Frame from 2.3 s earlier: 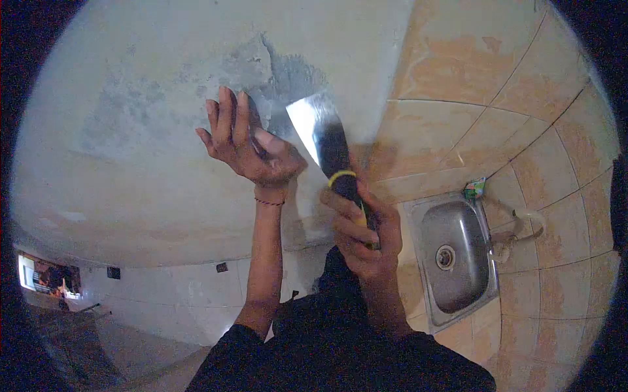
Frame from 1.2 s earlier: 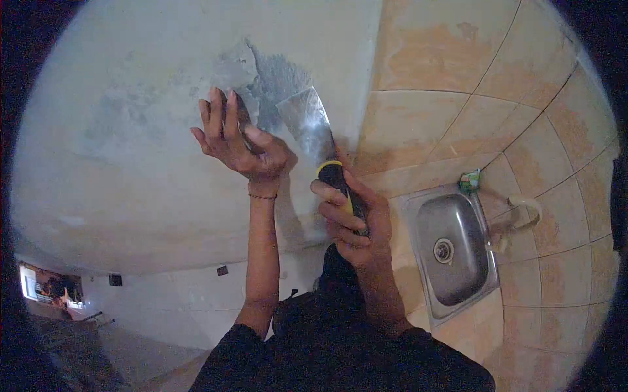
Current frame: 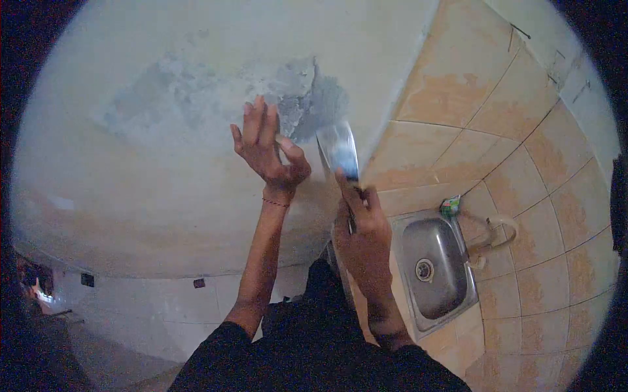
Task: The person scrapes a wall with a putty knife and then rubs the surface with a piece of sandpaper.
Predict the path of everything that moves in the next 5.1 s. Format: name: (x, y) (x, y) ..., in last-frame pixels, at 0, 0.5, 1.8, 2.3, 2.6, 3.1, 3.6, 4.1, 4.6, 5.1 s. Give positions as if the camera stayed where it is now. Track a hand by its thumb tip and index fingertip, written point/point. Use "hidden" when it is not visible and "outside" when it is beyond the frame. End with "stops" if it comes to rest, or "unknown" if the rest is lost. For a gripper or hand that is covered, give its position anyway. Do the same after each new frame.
putty knife with black and yellow handle: (348, 180) (339, 205) (368, 166) (378, 188) (370, 189) (371, 185) (369, 184) (366, 185) (370, 181) (370, 177)
right hand: (345, 202)/(342, 173) (336, 225)/(340, 191) (365, 193)/(365, 159) (389, 202)/(379, 179) (386, 202)/(370, 186) (384, 195)/(376, 170) (379, 192)/(372, 172) (379, 190)/(373, 172) (384, 187)/(380, 168) (384, 186)/(380, 161)

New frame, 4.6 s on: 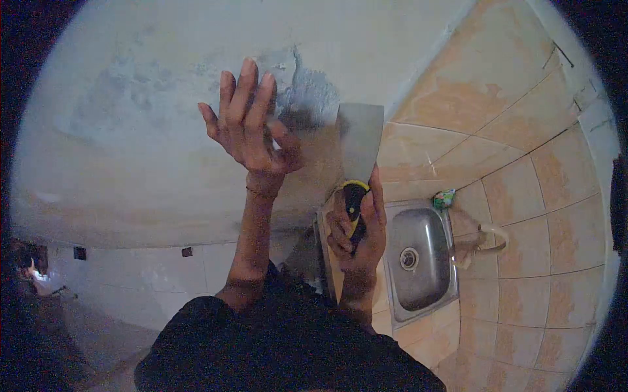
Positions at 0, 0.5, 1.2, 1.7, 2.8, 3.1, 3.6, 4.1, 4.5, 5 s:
putty knife with black and yellow handle: (356, 181) (356, 180) (360, 185) (366, 179) (362, 181) (355, 186) (354, 184) (354, 202) (346, 192) (348, 206)
left hand: (271, 115)/(267, 76) (273, 113)/(266, 74) (266, 117)/(266, 77) (283, 118)/(275, 75) (293, 121)/(277, 71) (289, 122)/(273, 74) (282, 117)/(272, 74) (276, 115)/(272, 74) (276, 121)/(275, 79) (282, 115)/(285, 74)
right hand: (371, 193)/(370, 164) (370, 195)/(371, 159) (380, 202)/(380, 163) (389, 191)/(384, 155) (380, 195)/(380, 157) (373, 197)/(374, 162) (373, 197)/(370, 161) (360, 216)/(360, 182) (341, 204)/(367, 170) (368, 217)/(353, 190)

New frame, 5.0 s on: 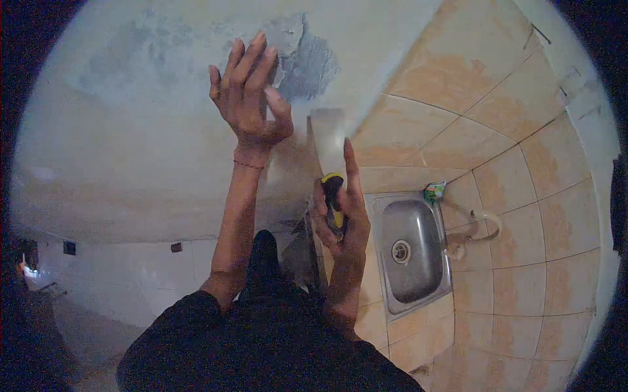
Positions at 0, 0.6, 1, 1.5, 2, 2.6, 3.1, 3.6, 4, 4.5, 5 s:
putty knife with black and yellow handle: (333, 174) (342, 158) (340, 150) (338, 149) (341, 154) (334, 154) (337, 150) (331, 153) (328, 154) (327, 153) (332, 152)
left hand: (271, 86)/(274, 49) (265, 86)/(269, 53) (266, 85)/(272, 53) (268, 86)/(272, 53) (263, 89)/(269, 56) (263, 91)/(267, 57) (262, 90)/(262, 57) (260, 89)/(262, 57) (267, 91)/(262, 55) (259, 90)/(261, 56) (254, 91)/(257, 58)
right hand: (351, 183)/(338, 161) (364, 167)/(330, 165) (359, 160)/(340, 143) (356, 160)/(342, 137) (361, 164)/(335, 158) (350, 164)/(336, 147) (355, 161)/(332, 154) (349, 164)/(330, 156) (345, 165)/(330, 146) (344, 164)/(327, 146) (346, 168)/(318, 159)

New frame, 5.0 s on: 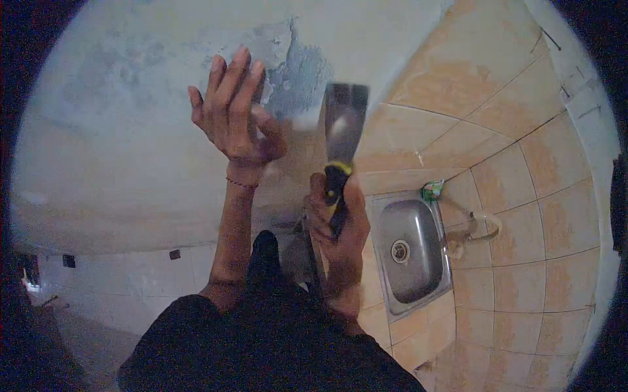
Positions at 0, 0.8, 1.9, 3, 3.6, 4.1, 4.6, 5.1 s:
putty knife with black and yellow handle: (339, 165) (353, 173) (367, 143) (364, 132) (337, 159) (320, 176) (324, 179) (328, 176)
left hand: (254, 102)/(257, 65) (235, 100)/(231, 61) (255, 93)/(260, 52) (250, 96)/(258, 55) (222, 103)/(230, 67) (227, 104)/(231, 69) (230, 109)/(237, 71) (228, 112)/(235, 75)
right hand: (354, 182)/(324, 173) (372, 186)/(356, 151) (390, 151)/(376, 122) (360, 152)/(373, 112) (331, 182)/(340, 142) (311, 193)/(319, 164) (330, 194)/(333, 164) (343, 189)/(329, 172)

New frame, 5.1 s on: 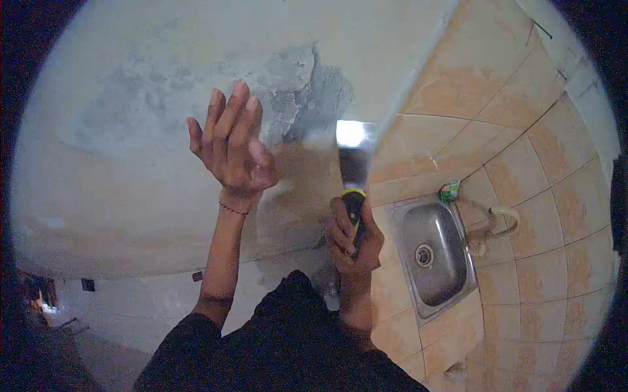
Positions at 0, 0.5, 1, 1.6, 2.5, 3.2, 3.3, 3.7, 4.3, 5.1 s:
left hand: (251, 136)/(254, 98) (253, 134)/(256, 98) (258, 131)/(259, 93) stops
right hand: (369, 203)/(354, 187) (373, 196)/(362, 170) (377, 197)/(367, 173) (374, 195)/(364, 171) (376, 198)/(367, 174) (377, 193)/(365, 169) (378, 191)/(367, 168) (376, 193)/(364, 168) (374, 194)/(366, 171) (374, 191)/(362, 167)

